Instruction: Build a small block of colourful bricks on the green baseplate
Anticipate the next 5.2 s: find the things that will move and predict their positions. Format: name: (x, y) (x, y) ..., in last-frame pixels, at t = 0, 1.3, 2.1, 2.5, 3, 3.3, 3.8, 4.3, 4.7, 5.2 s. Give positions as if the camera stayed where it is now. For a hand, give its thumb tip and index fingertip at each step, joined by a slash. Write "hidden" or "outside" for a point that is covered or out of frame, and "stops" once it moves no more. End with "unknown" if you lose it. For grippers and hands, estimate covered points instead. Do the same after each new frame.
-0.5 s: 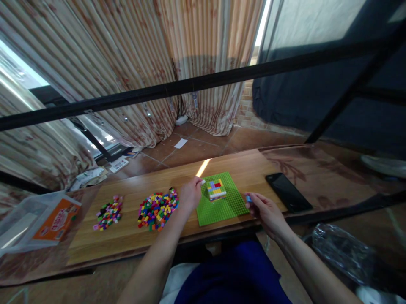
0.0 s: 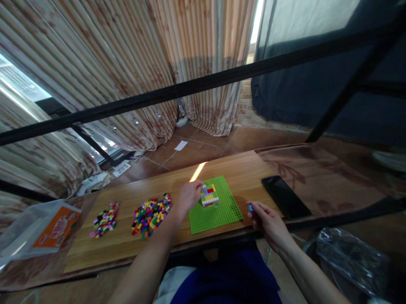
light blue brick: (250, 208) (238, 204) (223, 197) (215, 182) (202, 207) (182, 223) (175, 211) hidden hidden hidden
left hand: (202, 187)/(205, 188) (202, 188)/(205, 189) (191, 232)/(194, 223) (188, 233)/(192, 228) (184, 236)/(189, 229) (164, 245)/(168, 238) (156, 247)/(159, 236) (161, 252)/(163, 238) stops
right hand: (252, 203)/(247, 203) (240, 203)/(235, 202) (221, 201)/(220, 196) (212, 186)/(212, 182) (202, 212)/(200, 205) (182, 226)/(179, 222) (175, 214)/(174, 208) (151, 220)/(152, 218) (155, 217)/(153, 218) (161, 221)/(159, 220)

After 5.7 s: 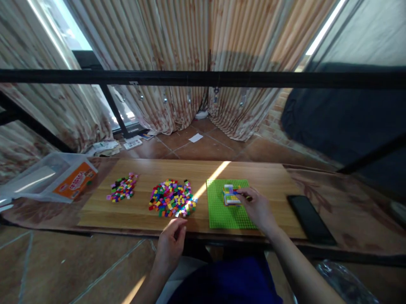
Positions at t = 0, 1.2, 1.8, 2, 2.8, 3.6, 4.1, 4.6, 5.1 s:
dark blue brick: (235, 192) (228, 183) (227, 186) stops
small yellow brick: hidden hidden hidden hidden hidden hidden hidden (205, 213) (220, 213)
pink brick: hidden hidden hidden hidden hidden hidden hidden (202, 220) (219, 221)
left hand: (185, 227)/(188, 222) (226, 184)/(228, 184) (225, 185)/(228, 185) (225, 185)/(228, 186) (136, 209)/(137, 207) (152, 195)/(154, 195) (152, 194)/(154, 193) (206, 218)/(204, 217) (224, 220)/(221, 220)
right hand: (238, 194)/(236, 195) (232, 183)/(230, 182) (229, 184)/(226, 185) (229, 184)/(227, 185) (231, 205)/(234, 187) (236, 204)/(237, 193) (242, 203)/(243, 196) (207, 216)/(203, 211) (222, 216)/(219, 219)

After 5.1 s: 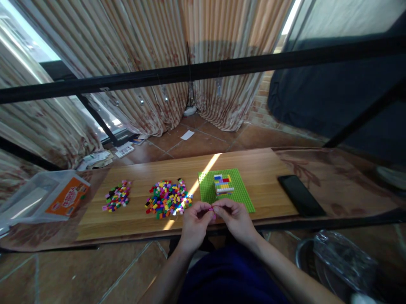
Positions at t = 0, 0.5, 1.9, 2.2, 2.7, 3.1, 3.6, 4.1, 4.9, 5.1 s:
small yellow brick: (212, 205) (234, 176) (223, 176) (222, 176) (223, 175) (222, 175) (221, 176) hidden hidden hidden
pink brick: (212, 213) (211, 217) (207, 221) (206, 221) (206, 222) (205, 222) (206, 217) (207, 213) (234, 183) (230, 172)
left hand: (216, 211)/(214, 211) (213, 212)/(209, 210) (210, 217)/(207, 215) (209, 217)/(206, 216) (209, 217)/(206, 216) (209, 217)/(206, 216) (210, 216)/(206, 215) (209, 209)/(206, 206) (218, 200)/(218, 197) (213, 205)/(213, 202)
right hand: (214, 208)/(212, 211) (234, 178)/(231, 176) (223, 179)/(222, 181) (224, 179)/(223, 181) (225, 180)/(223, 180) (224, 179)/(222, 180) (224, 179)/(222, 182) (229, 185)/(227, 182) (234, 183)/(231, 184) (232, 173)/(228, 174)

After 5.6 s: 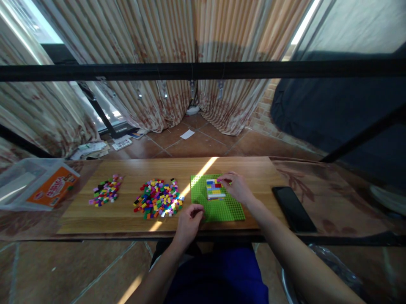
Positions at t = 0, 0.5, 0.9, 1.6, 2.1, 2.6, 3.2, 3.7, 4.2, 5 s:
left hand: (203, 212)/(204, 210) (203, 213)/(205, 210) (204, 214)/(205, 212) (204, 215)/(205, 213) (204, 216)/(205, 214) (196, 222)/(197, 220) (154, 226)/(155, 222) (152, 224)/(151, 218) (159, 219)/(157, 207) (164, 222)/(161, 214)
right hand: (221, 180)/(217, 182) (218, 180)/(217, 182) (217, 181)/(216, 182) (217, 182)/(216, 184) (218, 179)/(217, 177) (212, 187)/(210, 185) (162, 197)/(159, 199) (161, 196)/(160, 198) (161, 196)/(160, 197) (157, 197)/(155, 196)

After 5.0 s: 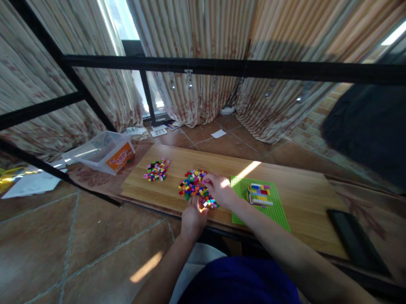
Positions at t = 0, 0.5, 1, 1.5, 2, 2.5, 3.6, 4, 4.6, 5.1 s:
magenta brick: (203, 182) (275, 192) (263, 186) (265, 186) (264, 187) stops
left hand: (204, 209)/(202, 201) (209, 200)/(208, 194) (256, 184)/(257, 179) (263, 186)/(264, 185) (264, 186)/(264, 185) (255, 182)/(253, 179) (214, 213)/(215, 209) (212, 208)/(213, 209) (212, 209)/(214, 210) (214, 207)/(212, 205)
right hand: (204, 184)/(201, 183) (279, 193)/(274, 193) (268, 187)/(261, 188) (268, 186)/(266, 183) (270, 184)/(265, 184) (278, 186)/(268, 186) (209, 190)/(207, 190) (207, 189)/(204, 189) (208, 185)/(207, 187) (204, 184)/(203, 186)

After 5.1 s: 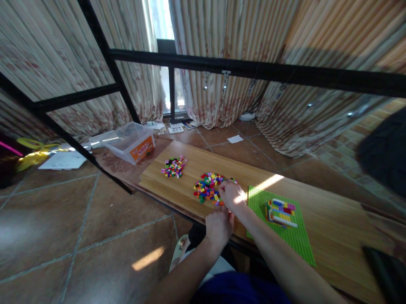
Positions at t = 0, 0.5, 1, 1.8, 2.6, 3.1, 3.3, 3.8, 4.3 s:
small orange brick: hidden (255, 199) (260, 210) hidden hidden hidden hidden hidden hidden
left hand: (230, 214)/(227, 212) (228, 209)/(227, 210) (260, 214)/(258, 211) (257, 224)/(251, 227) (252, 224)/(246, 227) stops
right hand: (221, 188)/(220, 191) (260, 204)/(255, 198) (264, 215)/(263, 203) unknown

